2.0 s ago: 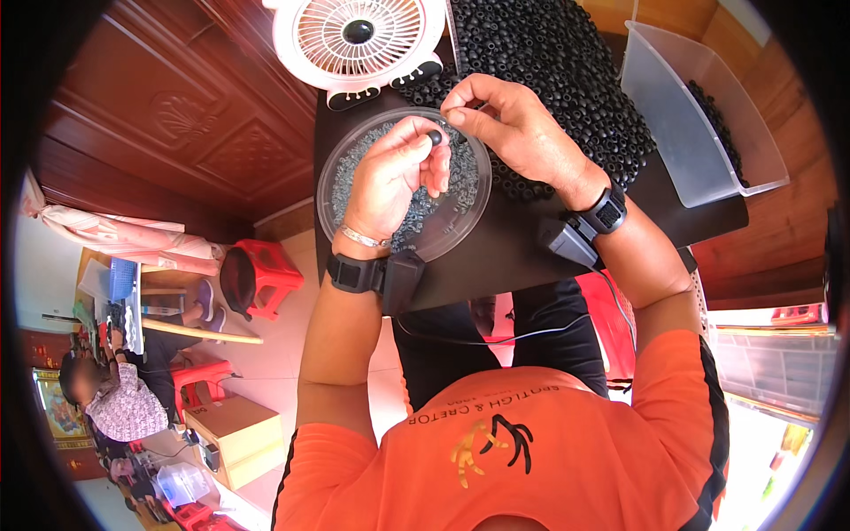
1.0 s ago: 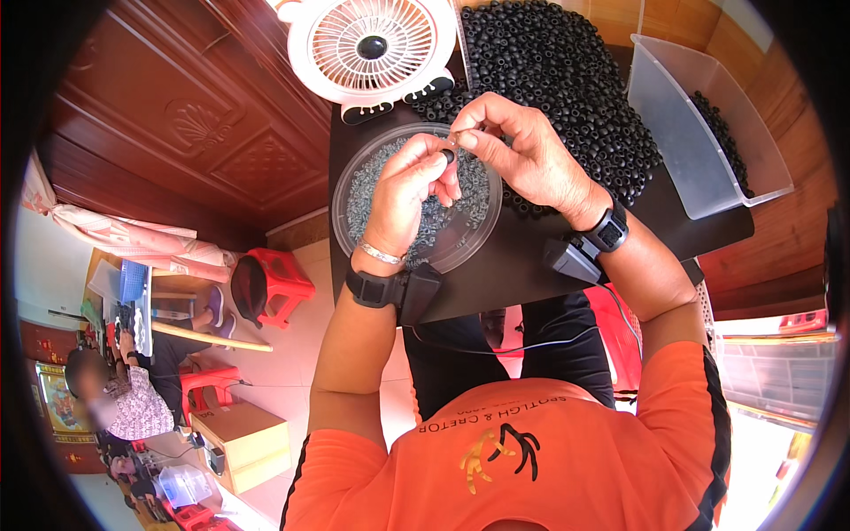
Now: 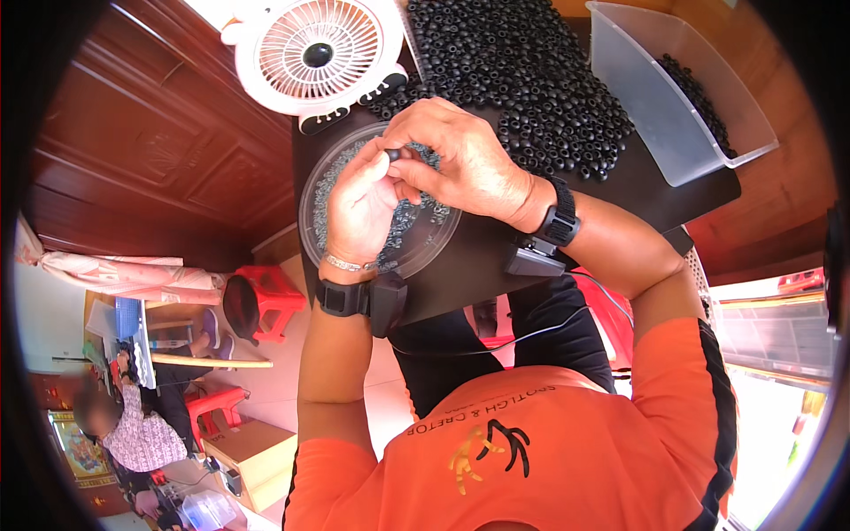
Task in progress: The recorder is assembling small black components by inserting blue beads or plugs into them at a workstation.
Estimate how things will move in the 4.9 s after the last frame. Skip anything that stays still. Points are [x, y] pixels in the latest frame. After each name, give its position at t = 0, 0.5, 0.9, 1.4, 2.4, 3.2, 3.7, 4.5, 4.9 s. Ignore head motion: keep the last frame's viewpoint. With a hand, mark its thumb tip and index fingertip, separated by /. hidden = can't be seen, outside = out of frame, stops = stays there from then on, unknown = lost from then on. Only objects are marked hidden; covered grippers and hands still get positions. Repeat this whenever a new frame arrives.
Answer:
black oval bead housing: [393, 155] [366, 146] [368, 148] [374, 147] [414, 162] [408, 160] [411, 165] [407, 159] [398, 159]
left hand: [376, 152]/[406, 144] [352, 150]/[375, 153] [355, 149]/[377, 151] [361, 147]/[382, 154] [399, 159]/[419, 169] [391, 159]/[416, 163] [395, 159]/[419, 172] [389, 159]/[419, 151] [372, 161]/[406, 148]
right hand: [405, 169]/[395, 141] [462, 109]/[459, 106] [470, 119]/[467, 119] [474, 120]/[477, 116] [420, 153]/[406, 144] [421, 143]/[404, 141] [427, 155]/[405, 153] [412, 169]/[386, 143] [399, 173]/[390, 159]

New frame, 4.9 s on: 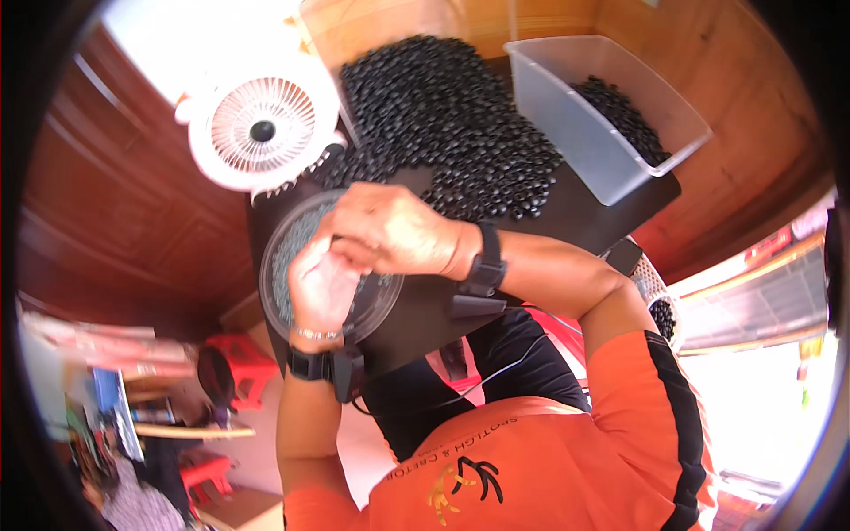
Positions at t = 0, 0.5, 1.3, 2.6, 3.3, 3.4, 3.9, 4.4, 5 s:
black oval bead housing: [340, 232] [331, 232] [323, 238] hidden hidden hidden hidden hidden hidden
left hand: [318, 235]/[347, 219] [307, 229]/[335, 207] [307, 236]/[332, 230] [271, 236]/[289, 228] [265, 232]/[289, 225] [267, 229]/[291, 224] [269, 228]/[292, 223] [277, 225]/[302, 222] [321, 223]/[346, 214]
right hand: [342, 246]/[331, 234] [345, 245]/[330, 222] [334, 255]/[340, 234] [457, 78]/[457, 54] [386, 194]/[365, 188] [398, 186]/[382, 185] [411, 169]/[410, 166] [405, 169]/[396, 162] [365, 208]/[338, 183]

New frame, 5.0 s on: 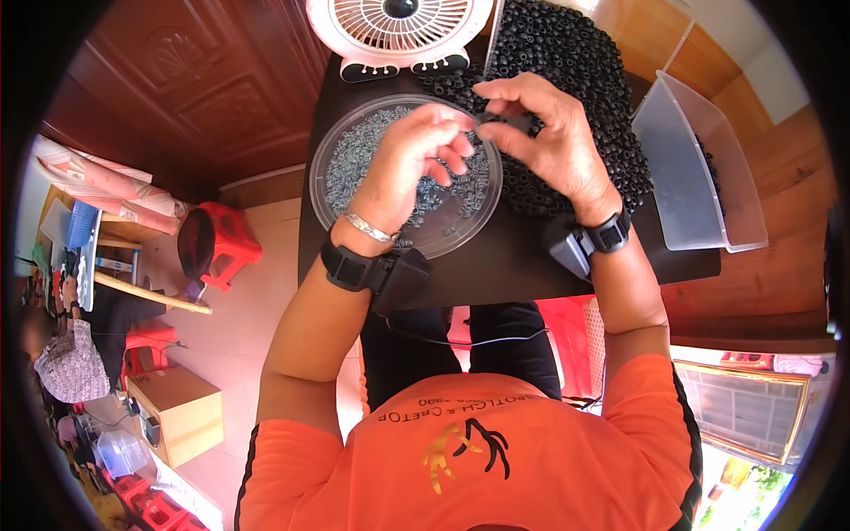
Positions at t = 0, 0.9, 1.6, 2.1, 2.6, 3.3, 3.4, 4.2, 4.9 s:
black oval bead housing: [483, 117] [459, 130] [314, 149] [317, 208] [366, 245] [461, 199] [462, 198] [469, 232] [437, 219]
left hand: [443, 120]/[465, 127] [444, 119]/[461, 130] [297, 148]/[317, 143] [302, 210]/[310, 205] [359, 253]/[372, 245] [456, 206]/[456, 203] [460, 208]/[459, 203] [465, 234]/[463, 226] [429, 221]/[446, 225]
right hand: [490, 130]/[482, 92] [468, 143]/[462, 117] [465, 189]/[467, 184] [469, 180]/[469, 177] [467, 180]/[465, 174] [452, 171]/[448, 165] [448, 174]/[443, 168] [454, 200]/[456, 219] [471, 208]/[466, 195]

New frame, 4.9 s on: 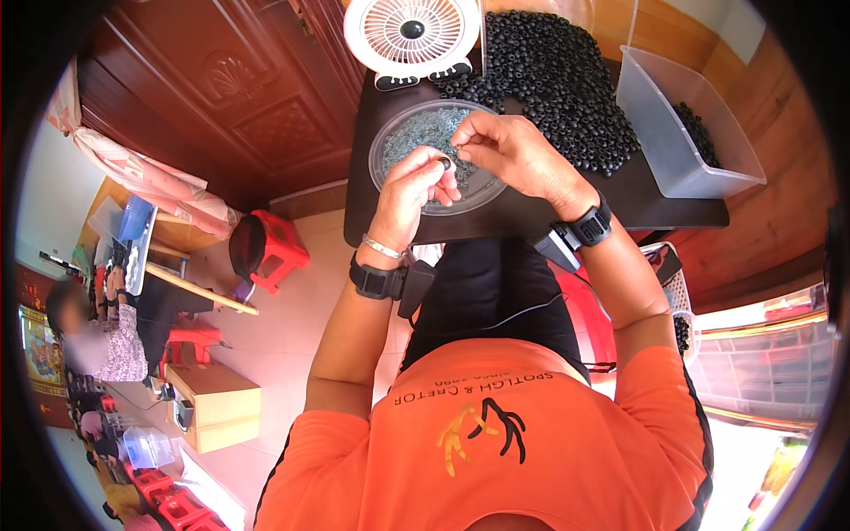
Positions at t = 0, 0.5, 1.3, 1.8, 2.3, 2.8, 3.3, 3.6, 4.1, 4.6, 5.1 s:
black oval bead housing: [445, 162] [451, 176] [422, 185] [425, 191] [420, 195] [421, 196] [420, 194] [421, 193] [450, 203] [451, 208] [457, 215]
left hand: [439, 162]/[453, 168] [444, 174]/[460, 177] [413, 187]/[427, 193] [418, 193]/[428, 196] [411, 197]/[424, 201] [413, 197]/[424, 199] [413, 194]/[423, 197] [414, 194]/[424, 196] [439, 202]/[458, 206] [439, 209]/[459, 214] [443, 211]/[463, 223]
right hand: [467, 151]/[463, 143] [469, 174]/[461, 165] [491, 113]/[486, 107] [512, 113]/[505, 107] [505, 113]/[504, 110] [495, 124]/[492, 120] [492, 121]/[486, 115] [492, 123]/[484, 114] [464, 187]/[451, 180] [462, 204]/[451, 203] [464, 196]/[457, 189]

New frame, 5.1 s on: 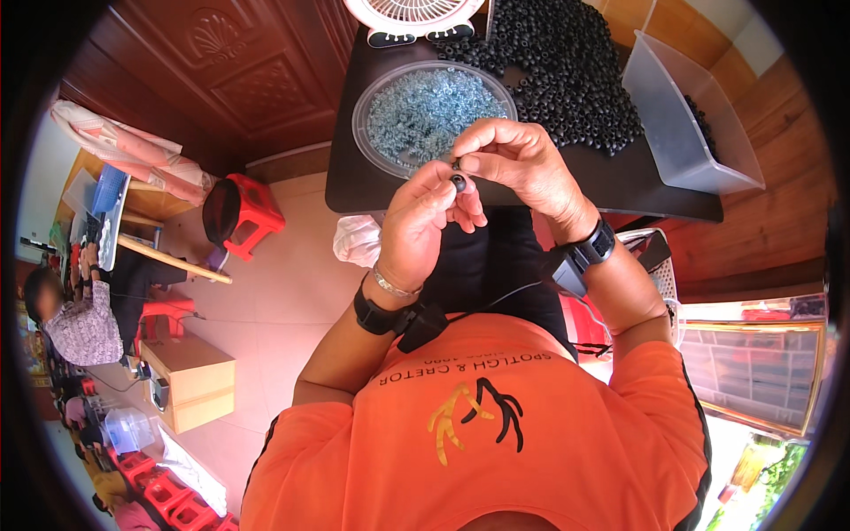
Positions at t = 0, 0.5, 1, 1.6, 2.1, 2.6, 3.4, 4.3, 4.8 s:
black oval bead housing: [457, 182] [463, 189] [470, 197] [470, 197] [464, 174] hidden hidden hidden hidden
black oval bead housing: hidden hidden hidden hidden hidden hidden hidden [510, 93] [478, 181]
small black plug: [456, 165] [470, 176] [472, 189] [470, 190] hidden hidden hidden hidden hidden
left hand: [442, 177]/[463, 192] [450, 188]/[469, 195] [457, 192]/[477, 197] [456, 191]/[473, 205] [450, 177]/[476, 177] [467, 192]/[488, 180] [462, 193]/[477, 199] [443, 178]/[461, 182] [466, 180]/[483, 174]
right hand: [466, 161]/[459, 154] [482, 177]/[476, 169] [486, 194]/[479, 185] [481, 194]/[478, 186] [468, 191]/[469, 157] [480, 197]/[474, 182] [553, 81]/[548, 73] [517, 106]/[517, 85] [490, 191]/[487, 170]

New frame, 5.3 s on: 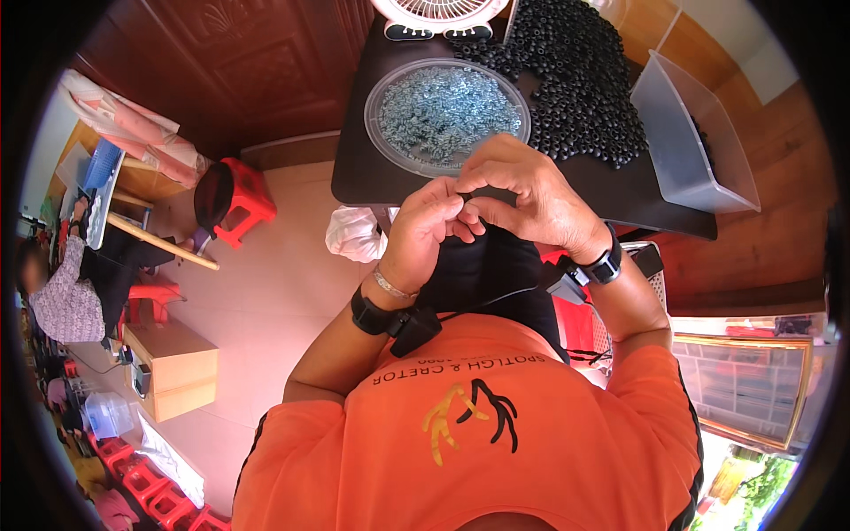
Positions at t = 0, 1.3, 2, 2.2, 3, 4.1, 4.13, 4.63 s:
black oval bead housing: [464, 196] [452, 128] [441, 120] [430, 122] [416, 144] stops
left hand: [454, 196]/[469, 198] [448, 123]/[449, 138] [440, 112]/[441, 126] [427, 117]/[434, 130] [410, 141]/[419, 146] [405, 146]/[416, 149] stops
right hand: [477, 208]/[473, 188] [464, 129]/[462, 124] [499, 119]/[498, 112] [506, 130]/[503, 123] [470, 123]/[471, 117] [453, 145]/[454, 140] [454, 146]/[455, 141] [458, 126]/[448, 121]

